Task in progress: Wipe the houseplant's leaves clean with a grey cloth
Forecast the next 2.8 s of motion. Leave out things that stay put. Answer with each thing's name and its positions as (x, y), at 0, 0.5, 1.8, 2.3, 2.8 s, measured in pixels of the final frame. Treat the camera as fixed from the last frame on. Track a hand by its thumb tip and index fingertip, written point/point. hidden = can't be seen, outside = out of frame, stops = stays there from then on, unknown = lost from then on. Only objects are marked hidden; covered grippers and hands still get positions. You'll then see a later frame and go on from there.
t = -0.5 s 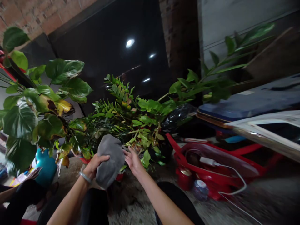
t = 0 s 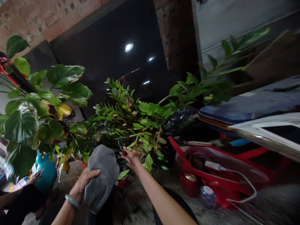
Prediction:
grey cloth: (102, 176) (105, 164) (98, 141) (94, 149) (91, 152)
left hand: (100, 169)/(102, 166) (104, 160)/(105, 157) (96, 143)/(96, 141) (93, 151)/(93, 149) (90, 153)/(92, 152)
right hand: (122, 146)/(125, 148) (124, 144)/(125, 144) (123, 153)/(125, 151) stops

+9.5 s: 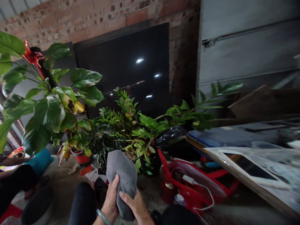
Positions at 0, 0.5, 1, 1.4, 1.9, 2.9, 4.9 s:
grey cloth: (123, 180) (125, 170) (124, 159) (107, 161) (103, 156) hidden (109, 147)
right hand: (122, 191)/(122, 182) (126, 173)/(126, 174) (126, 161)/(130, 156) (109, 152)/(110, 155) (106, 149)/(108, 151) unknown

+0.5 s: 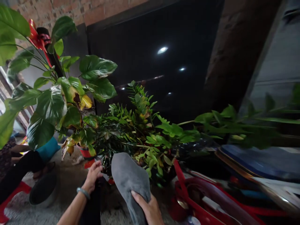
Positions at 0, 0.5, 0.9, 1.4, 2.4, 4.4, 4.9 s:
grey cloth: (132, 184) (132, 172) (111, 168) (107, 161) hidden (115, 152) (111, 149)
left hand: (102, 166)/(102, 162) (100, 148)/(100, 146) (103, 154)/(105, 152) (101, 152)/(106, 153) (102, 153)/(108, 154) (100, 155)/(105, 154) (99, 156)/(103, 156)
right hand: (133, 190)/(133, 188) (136, 176)/(141, 169) (114, 159)/(115, 161) (112, 154)/(114, 156) unknown

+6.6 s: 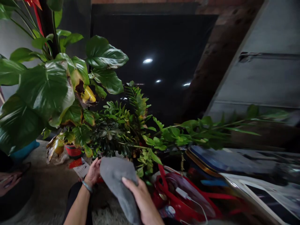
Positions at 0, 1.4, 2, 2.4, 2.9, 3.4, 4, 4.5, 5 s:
grey cloth: (121, 184) (114, 177) (124, 185) (124, 171) (122, 169) (126, 148) (128, 146) (126, 147) (120, 162)
right hand: (125, 174)/(125, 170) (118, 175)/(116, 170) (127, 180)/(123, 170) (126, 162)/(124, 160) (125, 163)/(123, 161) (128, 153)/(127, 146) (128, 153)/(128, 148) (128, 155)/(127, 150) (124, 163)/(122, 157)

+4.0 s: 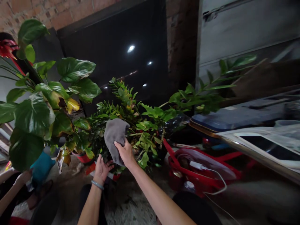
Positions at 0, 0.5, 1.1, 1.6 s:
grey cloth: (116, 139) (114, 140) (114, 154) (113, 154)
left hand: (102, 154)/(107, 155) (105, 158)/(105, 159) (107, 158)/(107, 157) (108, 159)/(107, 156)
right hand: (116, 145)/(118, 140) (116, 146)/(117, 142) (116, 154)/(115, 150) (115, 154)/(116, 150)

